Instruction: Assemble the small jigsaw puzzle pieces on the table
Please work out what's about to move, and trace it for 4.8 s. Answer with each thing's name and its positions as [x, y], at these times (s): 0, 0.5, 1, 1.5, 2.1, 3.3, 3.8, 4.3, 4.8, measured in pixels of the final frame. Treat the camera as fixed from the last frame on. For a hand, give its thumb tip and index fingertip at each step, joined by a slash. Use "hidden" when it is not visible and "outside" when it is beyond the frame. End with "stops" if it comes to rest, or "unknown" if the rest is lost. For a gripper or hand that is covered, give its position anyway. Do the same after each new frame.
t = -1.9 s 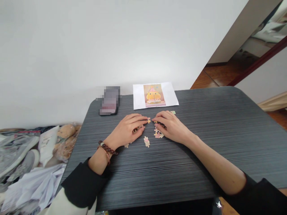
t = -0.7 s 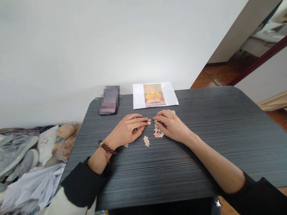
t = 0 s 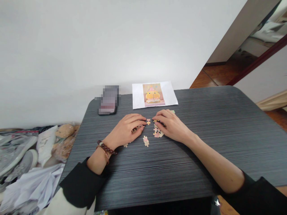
pink puzzle piece: [157, 134] [157, 134] [157, 134] [157, 134] [157, 134] [154, 123] stops
left hand: [143, 127]/[147, 125] [142, 128]/[149, 125] [142, 133]/[145, 127] [141, 129]/[146, 125] [143, 128]/[146, 127] stops

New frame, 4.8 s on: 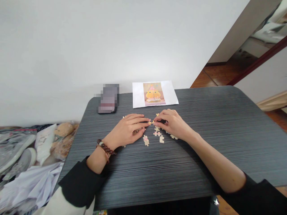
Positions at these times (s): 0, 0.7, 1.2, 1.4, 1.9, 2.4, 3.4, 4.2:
long cream and pink puzzle piece: [146, 140] [146, 142] [147, 132] stops
left hand: [144, 129]/[150, 126] [146, 135]/[147, 126] [143, 130]/[144, 119] [130, 117]/[133, 115] [138, 127]/[139, 120] [136, 121]/[139, 120] [142, 126]/[145, 122] [144, 132]/[147, 123]
right hand: [155, 124]/[155, 123] [172, 108]/[169, 111] [170, 111]/[168, 112] [166, 114]/[164, 116] [161, 119]/[157, 118] [164, 116]/[159, 114] [166, 115]/[161, 114] [166, 128]/[159, 126]

